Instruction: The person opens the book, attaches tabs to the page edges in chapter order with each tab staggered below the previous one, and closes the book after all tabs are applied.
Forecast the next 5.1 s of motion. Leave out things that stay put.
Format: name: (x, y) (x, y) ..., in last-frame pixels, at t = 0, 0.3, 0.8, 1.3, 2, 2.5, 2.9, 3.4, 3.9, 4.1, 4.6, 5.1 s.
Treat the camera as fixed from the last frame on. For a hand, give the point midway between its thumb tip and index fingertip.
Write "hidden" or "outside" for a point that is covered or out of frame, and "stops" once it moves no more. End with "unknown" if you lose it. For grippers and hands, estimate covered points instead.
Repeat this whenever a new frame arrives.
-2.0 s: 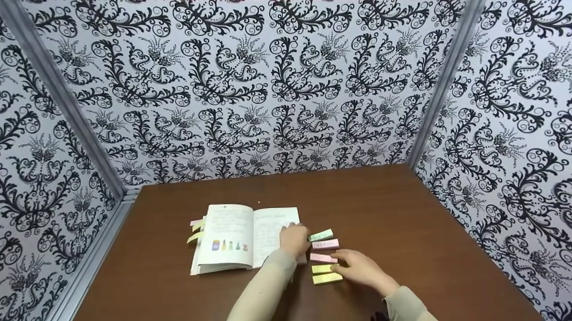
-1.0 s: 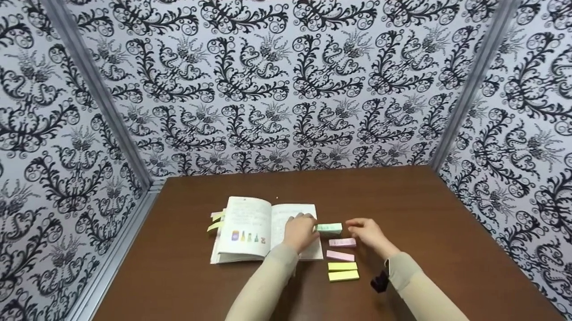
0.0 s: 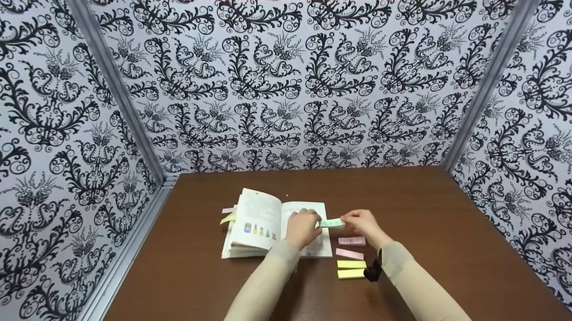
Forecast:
green sticky note pad: (331, 224) (331, 224) (330, 226) (326, 228) (355, 255) (359, 278) (357, 283) stops
green tab with handwriting: (333, 222) (333, 222) (332, 224) (337, 220) (343, 216) (344, 220) (343, 220) (342, 222) (340, 224) (340, 226) (337, 229) (336, 231)
left hand: (321, 228) (321, 229) (320, 231) (315, 231) (340, 257) (345, 279) (343, 287) (342, 291) (341, 291) (341, 290) (328, 251) (323, 242)
right hand: (344, 222) (344, 223) (343, 224) (350, 219) (356, 216) (356, 220) (354, 221) (354, 222) (352, 224) (352, 225) (349, 228) (346, 231)

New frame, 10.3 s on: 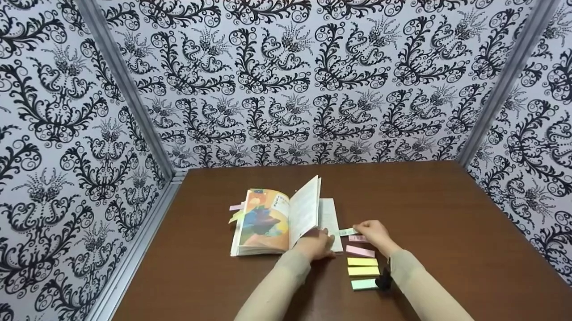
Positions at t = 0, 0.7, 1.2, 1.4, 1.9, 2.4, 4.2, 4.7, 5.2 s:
left hand: (333, 240) (333, 249) (333, 251) (332, 254) (332, 250) (333, 250) (344, 232) (319, 235) (298, 233)

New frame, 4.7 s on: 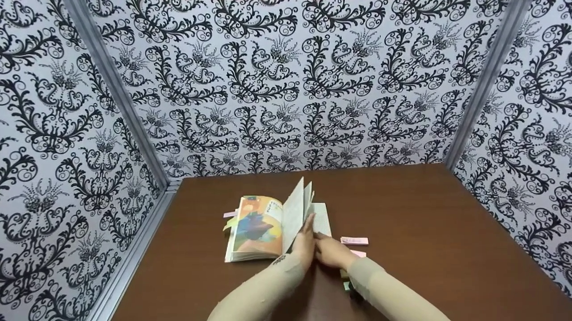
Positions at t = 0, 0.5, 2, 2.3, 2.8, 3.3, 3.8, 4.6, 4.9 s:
left hand: (312, 239) (291, 238) (267, 229) (268, 230) unknown
right hand: (312, 248) (308, 245) (309, 246) (295, 247) (279, 236) (278, 227) (278, 220) (279, 218) (279, 223)

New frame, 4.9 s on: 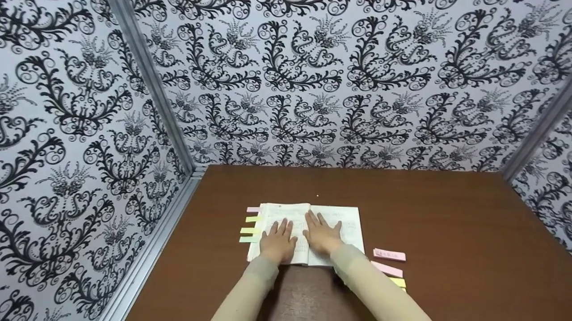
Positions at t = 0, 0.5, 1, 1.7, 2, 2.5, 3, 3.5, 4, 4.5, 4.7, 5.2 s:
light pink sticky note pad: (390, 255) (390, 255) (390, 255) (390, 255) (390, 255) (390, 255) (390, 255) (390, 255) (390, 255) (390, 255) (389, 251) (375, 237)
right hand: (307, 225) (306, 239) (305, 249) (305, 262) (306, 263) (319, 273) (336, 287) (351, 296) (352, 298) (353, 298) (353, 295) (389, 240)

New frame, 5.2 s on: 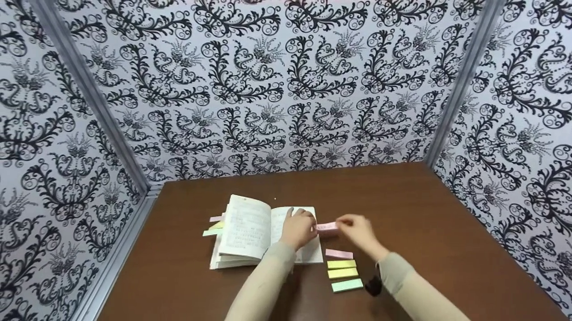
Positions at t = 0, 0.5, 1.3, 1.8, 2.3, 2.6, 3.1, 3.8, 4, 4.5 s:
green sticky note pad: (347, 285) (347, 285) (347, 285) (347, 285) (347, 285) (347, 285) (347, 275) (344, 268) (345, 268) (346, 263)
light pink sticky note pad: (326, 226) (317, 224) (318, 225) (338, 250) (352, 290) (351, 295) (347, 283) (345, 276) (345, 276) (347, 270)
pink tab with handwriting: hidden (318, 222) (324, 214) (334, 207) (336, 210) (339, 212) (341, 215) stops
pink sticky note pad: (340, 254) (340, 254) (340, 254) (340, 254) (340, 254) (340, 254) (340, 250) (343, 246) stops
yellow sticky note pad: (341, 264) (341, 264) (341, 264) (341, 264) (341, 264) (341, 264) (344, 259) (346, 255) stops
yellow sticky note pad: (342, 273) (342, 273) (342, 273) (342, 273) (342, 273) (342, 273) (343, 266) (342, 263) stops
left hand: (316, 233) (309, 227) (308, 231) (327, 257) (341, 292) (341, 298) (335, 285) (342, 269) (342, 265) (342, 264)
right hand: (337, 227) (330, 220) (334, 215) (348, 209) (349, 212) (351, 214) (353, 216) stops

